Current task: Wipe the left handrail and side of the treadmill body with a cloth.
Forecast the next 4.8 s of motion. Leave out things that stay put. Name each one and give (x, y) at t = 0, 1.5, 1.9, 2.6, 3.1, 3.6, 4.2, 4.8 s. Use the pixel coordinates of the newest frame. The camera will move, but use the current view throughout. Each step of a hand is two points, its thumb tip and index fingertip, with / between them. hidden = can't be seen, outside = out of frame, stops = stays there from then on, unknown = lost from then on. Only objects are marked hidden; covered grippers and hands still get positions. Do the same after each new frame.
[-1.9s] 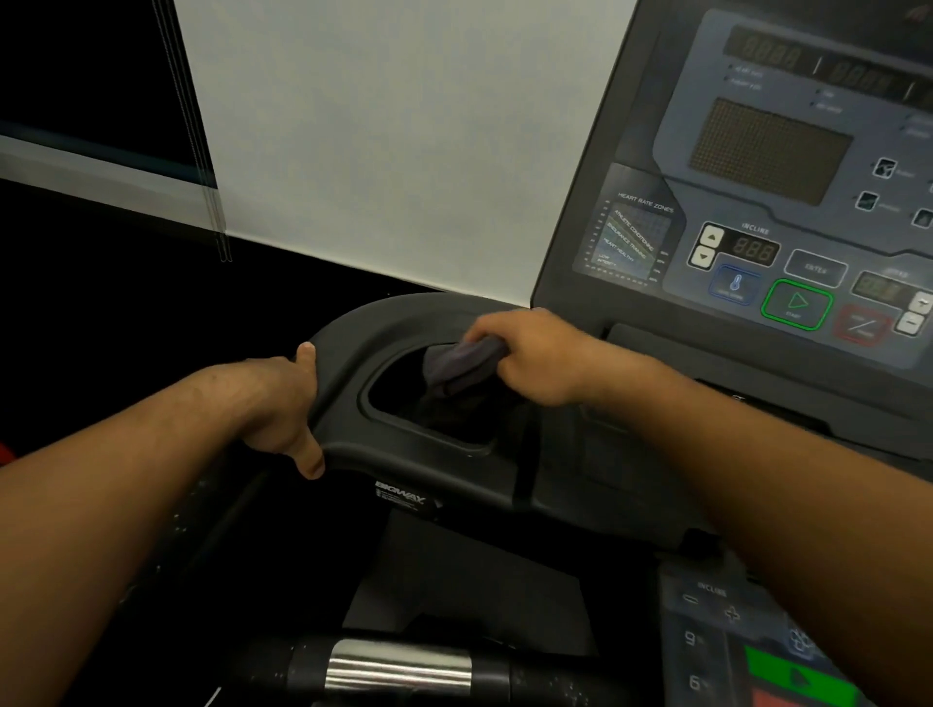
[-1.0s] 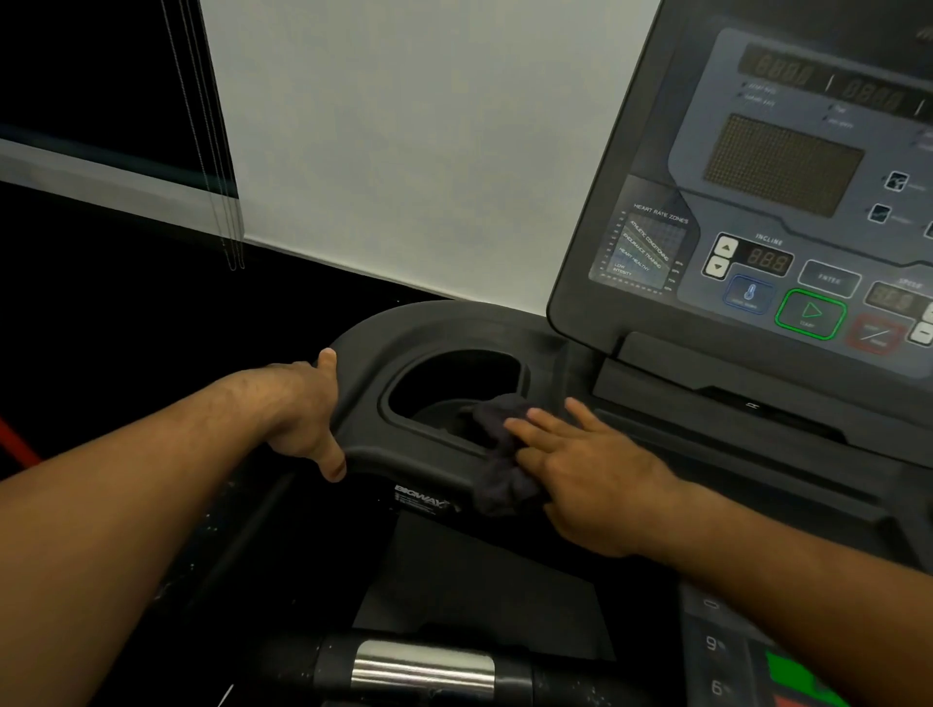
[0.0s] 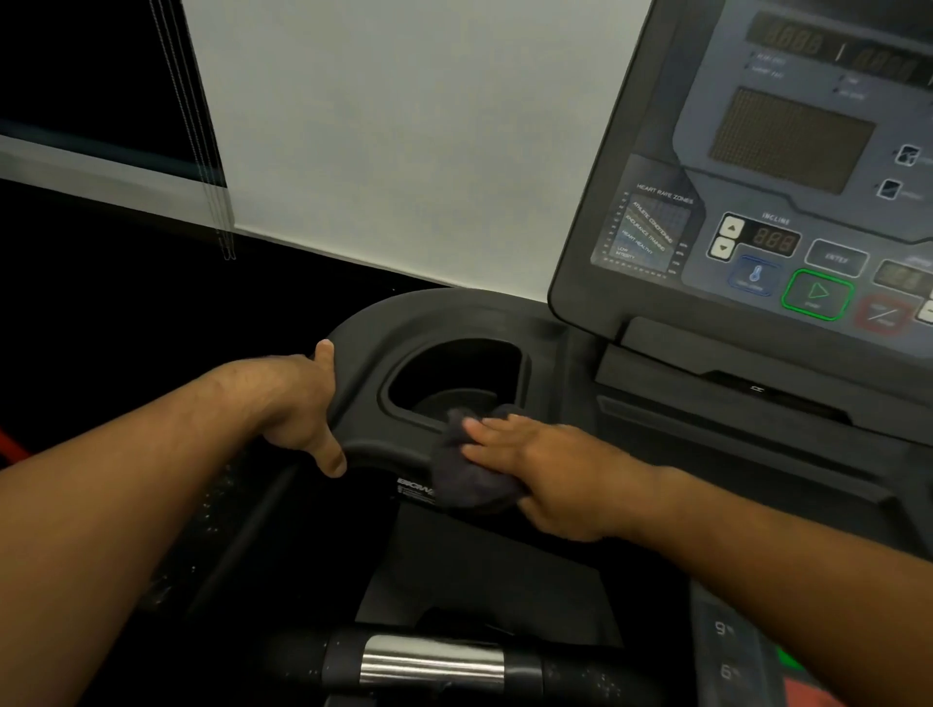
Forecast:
dark gray cloth: (466, 466) outside (548, 681) (522, 668) (479, 669) (438, 669) (383, 648) (298, 667)
left hand: (345, 468)/(323, 327) (444, 694)/(449, 654) (444, 696)/(450, 655) (450, 697)/(453, 652) (445, 706)/(450, 611) (276, 681)/(305, 484) (214, 632)/(164, 497) (216, 633)/(149, 534)
right hand: (514, 492)/(465, 444) outside/(577, 689) (557, 679)/(557, 633) outside/(528, 638) outside/(488, 665) outside/(441, 660) outside/(397, 665) outside/(323, 647)

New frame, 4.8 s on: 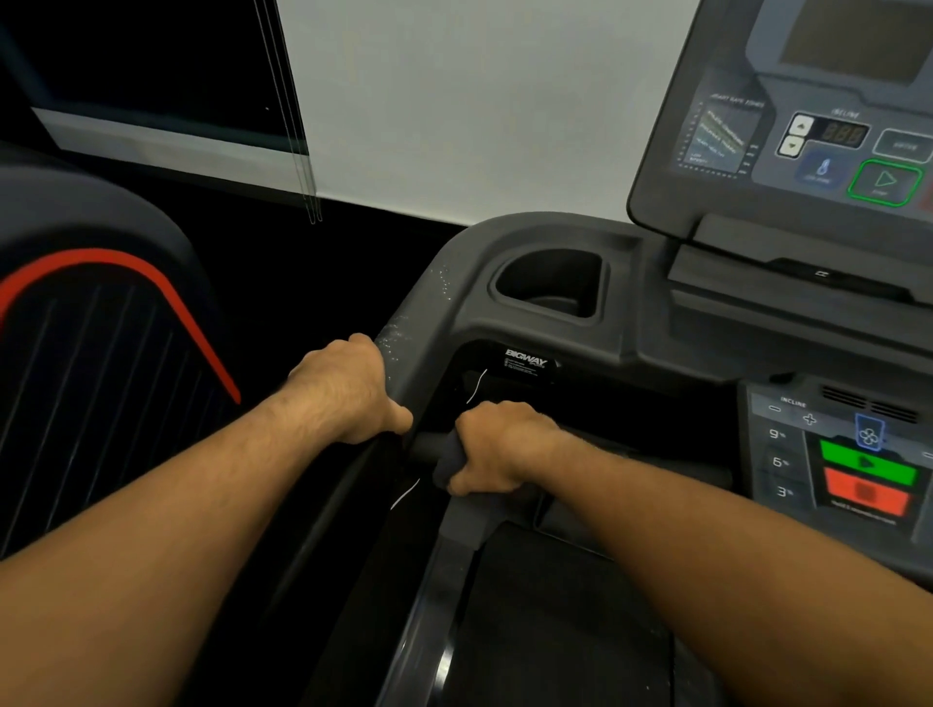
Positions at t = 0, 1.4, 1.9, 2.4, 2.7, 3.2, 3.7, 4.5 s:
dark gray cloth: (452, 461) (515, 445) (434, 458) (493, 452) (438, 451) (529, 282) (445, 282) (415, 298)
left hand: (408, 420)/(357, 362) (414, 421)/(362, 368) (412, 420)/(362, 367) (410, 417)/(358, 364) (406, 414)/(354, 356) (440, 373)/(374, 329) (437, 360)/(391, 340) (434, 363)/(388, 347)
right hand: (448, 485)/(465, 455) (490, 464)/(529, 453) (441, 471)/(427, 417) (473, 442)/(501, 428) (449, 476)/(432, 432) (540, 249)/(530, 254) (432, 283)/(415, 262) (395, 276)/(420, 300)

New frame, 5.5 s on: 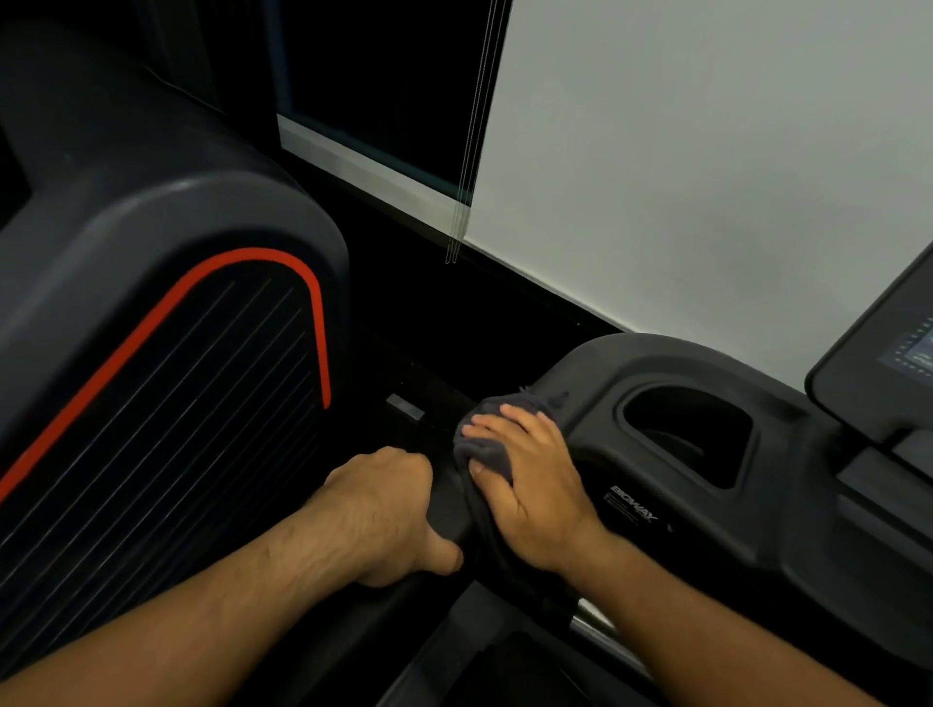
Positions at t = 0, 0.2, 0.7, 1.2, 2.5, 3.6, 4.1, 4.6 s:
dark gray cloth: (496, 442) (466, 448) (462, 455) (464, 461) (442, 496) (435, 533) (394, 606) (446, 507)
left hand: (469, 555)/(424, 499) (469, 555)/(421, 502) (468, 549)/(419, 504) (420, 610)/(410, 508) (491, 527)/(436, 447) (432, 534)/(415, 505) (418, 668)/(409, 518) (459, 495)/(412, 493)
right hand: (477, 464)/(458, 441) (457, 410)/(480, 438) (454, 428)/(464, 453) (445, 448)/(441, 423) (479, 584)/(504, 561) stops

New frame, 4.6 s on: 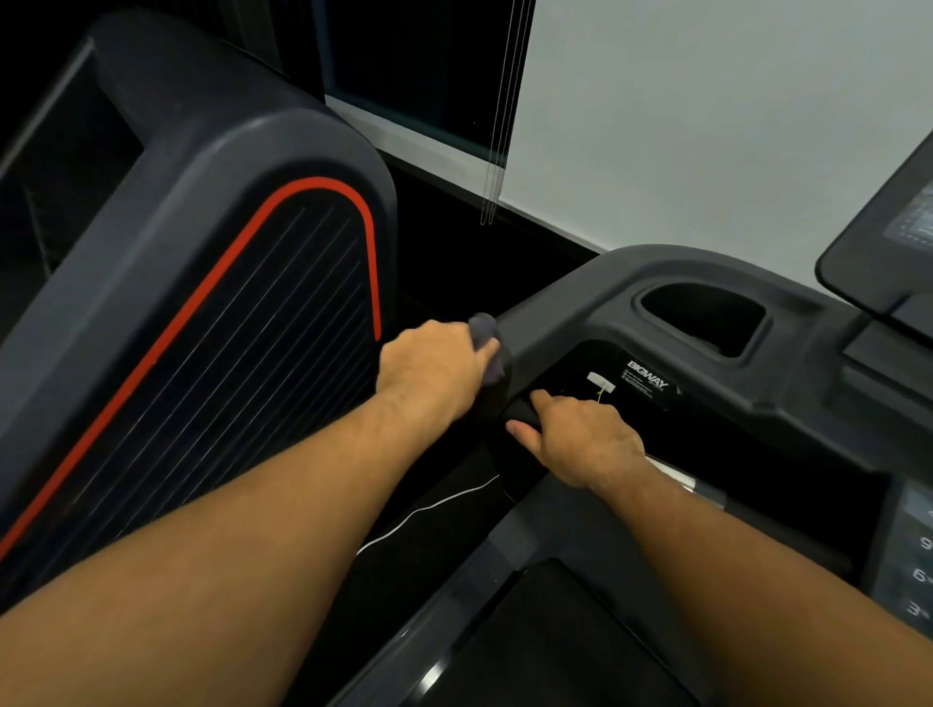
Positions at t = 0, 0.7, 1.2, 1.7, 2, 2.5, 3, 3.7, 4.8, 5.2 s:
dark gray cloth: (484, 350) (455, 361) (360, 410) (234, 502) (315, 437) outside (94, 618) (324, 454) (68, 662) (225, 529)
left hand: (494, 335)/(456, 344) (472, 388)/(444, 357) (371, 399)/(330, 425) (261, 485)/(245, 500) (335, 425)/(317, 447) (27, 608)/outside outside/(143, 550) (321, 524)/(360, 440) outside/(61, 640) (246, 569)/(241, 487)
right hand: (510, 417)/(534, 408) (508, 419)/(535, 408) (409, 402)/(410, 368) (412, 394)/(424, 353) (384, 401)/(429, 362) (363, 400)/(411, 363) (339, 432)/(370, 385) (368, 410)/(366, 419) (372, 454)/(371, 404) (337, 468)/(373, 410)

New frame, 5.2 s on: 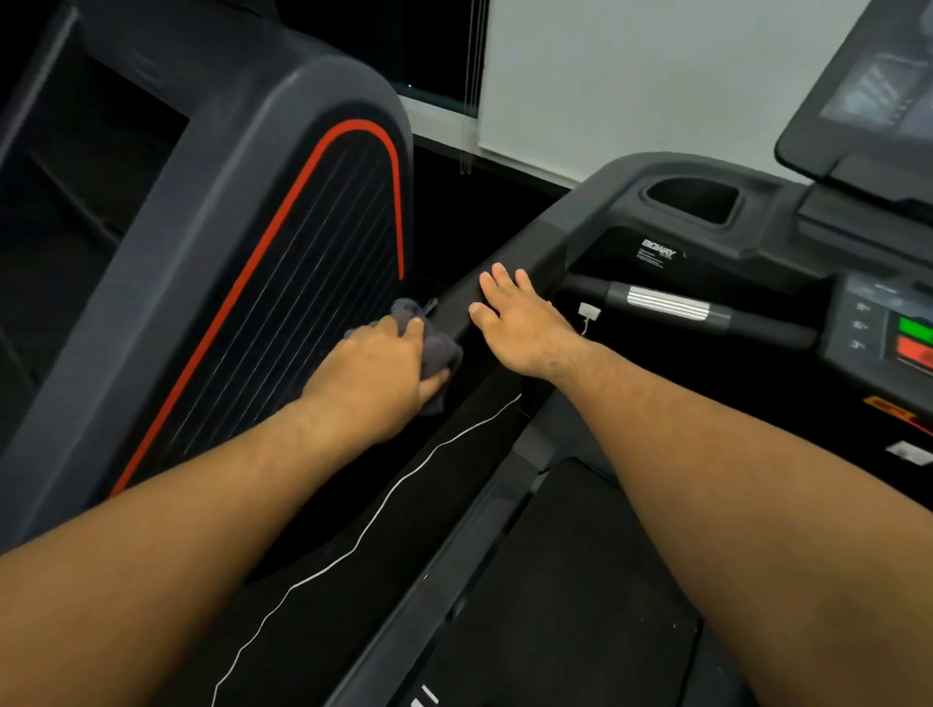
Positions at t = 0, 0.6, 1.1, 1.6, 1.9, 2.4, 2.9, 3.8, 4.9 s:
dark gray cloth: (420, 344) (243, 474) (251, 484) (386, 402) (459, 352) (463, 371) (251, 566) (657, 304) (827, 284)
left hand: (446, 361)/(418, 321) (269, 474)/(252, 486) (257, 557)/(260, 477) (384, 503)/(427, 438) (455, 435)/(494, 386) (457, 413)/(478, 378) (338, 518)/(373, 477) (635, 239)/(672, 286) (845, 272)/(843, 251)
right hand: (479, 303)/(486, 270) (422, 342)/(446, 306) (423, 339)/(448, 302) (454, 311)/(456, 309) (524, 265)/(499, 288) (569, 279)/(558, 314) (534, 294)/(528, 286) (679, 253)/(654, 280) (866, 214)/(839, 230)

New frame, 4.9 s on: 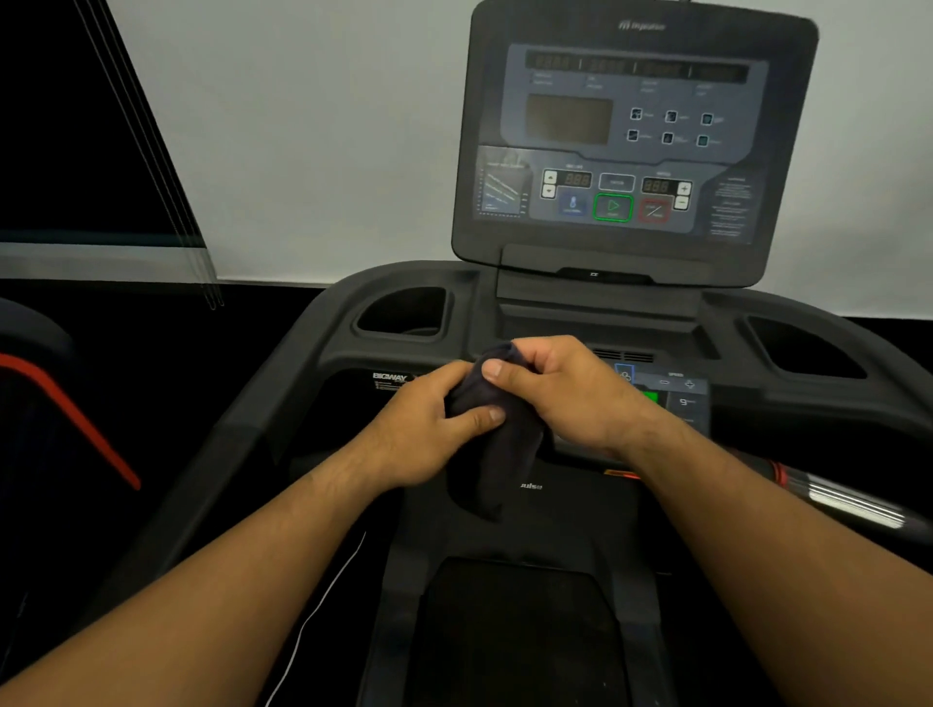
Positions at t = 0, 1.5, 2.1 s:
dark gray cloth: (497, 434) outside outside
left hand: (508, 414)/(502, 386) (855, 690)/(832, 691) outside
right hand: (491, 363)/(481, 381) outside unknown

